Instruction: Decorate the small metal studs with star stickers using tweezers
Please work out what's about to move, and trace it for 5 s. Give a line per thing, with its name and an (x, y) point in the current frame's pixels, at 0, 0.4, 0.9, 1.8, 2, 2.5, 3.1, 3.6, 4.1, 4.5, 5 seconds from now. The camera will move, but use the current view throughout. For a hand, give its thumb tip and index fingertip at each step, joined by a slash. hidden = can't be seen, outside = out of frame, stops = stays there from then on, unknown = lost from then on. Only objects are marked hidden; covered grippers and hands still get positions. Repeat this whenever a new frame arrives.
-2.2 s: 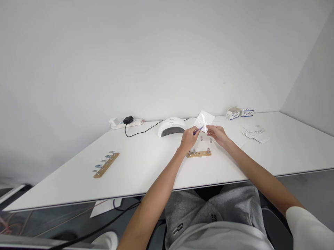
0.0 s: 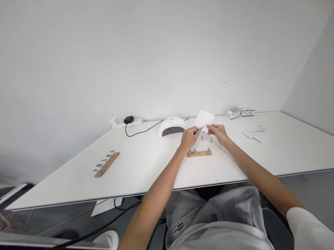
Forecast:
left hand: (200, 129)/(200, 134) (201, 129)/(201, 133) (200, 129)/(200, 133) (198, 130)/(201, 128) (198, 130)/(201, 129) (198, 130)/(201, 129) (198, 130)/(201, 129) (198, 130)/(200, 129) (197, 129)/(200, 126) (199, 130)/(200, 131) (199, 131)/(200, 131)

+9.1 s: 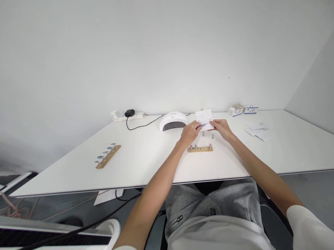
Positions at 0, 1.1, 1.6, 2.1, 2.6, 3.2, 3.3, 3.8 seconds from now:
star sticker sheet: (205, 119) (204, 119) (204, 120) (209, 112) stops

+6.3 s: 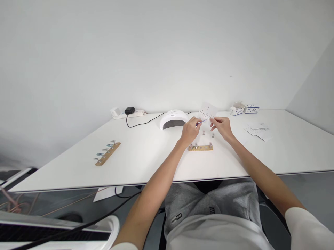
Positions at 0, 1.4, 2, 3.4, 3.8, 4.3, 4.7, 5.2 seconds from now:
purple tweezers: (201, 122) (197, 121) (196, 120) (204, 125) stops
star sticker sheet: (208, 112) (227, 126) (226, 125) hidden hidden hidden hidden hidden
small metal stud with nail tip: (213, 135) (213, 135) (213, 135) (216, 123) stops
left hand: (201, 123)/(202, 124) (197, 122)/(199, 121) (197, 121)/(198, 121) (205, 125)/(205, 127) stops
right hand: (210, 119)/(211, 124) (233, 127)/(233, 125) (218, 139)/(218, 137) (216, 124)/(216, 124) stops

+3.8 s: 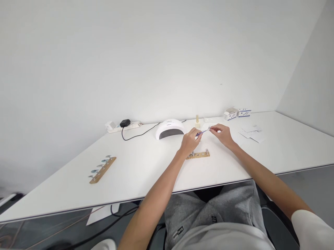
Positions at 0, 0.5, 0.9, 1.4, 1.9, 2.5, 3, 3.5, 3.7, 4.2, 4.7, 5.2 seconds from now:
purple tweezers: (202, 133) (202, 132) (202, 132) (202, 133) (192, 124) (189, 127) (193, 128) stops
small metal stud with nail tip: (210, 129) (210, 129) (210, 129) (210, 128) (207, 133) (204, 136) (206, 135) (207, 135) stops
left hand: (201, 133)/(202, 135) (202, 133)/(202, 134) (202, 133)/(203, 135) (202, 133)/(202, 135) (194, 125)/(196, 123) (193, 123)/(192, 125) (198, 127)/(195, 129) (201, 129)/(198, 131) (202, 130)/(198, 132) (200, 129)/(198, 131) stops
right hand: (211, 130)/(210, 130) (211, 129)/(210, 129) (211, 130)/(210, 129) (211, 129)/(211, 129) (208, 134)/(207, 134) (205, 138)/(205, 138) (206, 136)/(206, 137) stops

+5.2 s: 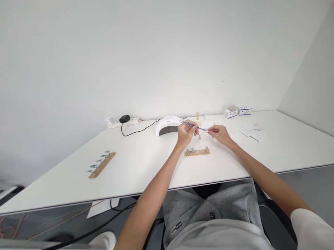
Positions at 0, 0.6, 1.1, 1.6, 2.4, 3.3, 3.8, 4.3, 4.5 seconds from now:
purple tweezers: (194, 126) (194, 126) (194, 126) (195, 127) (183, 122) (188, 124) (189, 125) (187, 126) (185, 127)
small metal stud with nail tip: (208, 131) (207, 131) (206, 131) (207, 131) (207, 130) (208, 139) stops
left hand: (199, 125)/(196, 127) (200, 125)/(197, 127) (200, 126)/(198, 128) (200, 127)/(199, 129) (188, 120)/(186, 122) (193, 122)/(190, 125) (194, 124)/(191, 126) (189, 123)/(188, 122) (187, 123)/(188, 120)
right hand: (208, 132)/(208, 132) (207, 132)/(207, 133) (207, 132)/(207, 133) (207, 133)/(207, 134) (207, 132)/(207, 132) (208, 140)/(208, 140) (209, 141)/(208, 139) (223, 125)/(222, 124) (219, 126)/(225, 124)

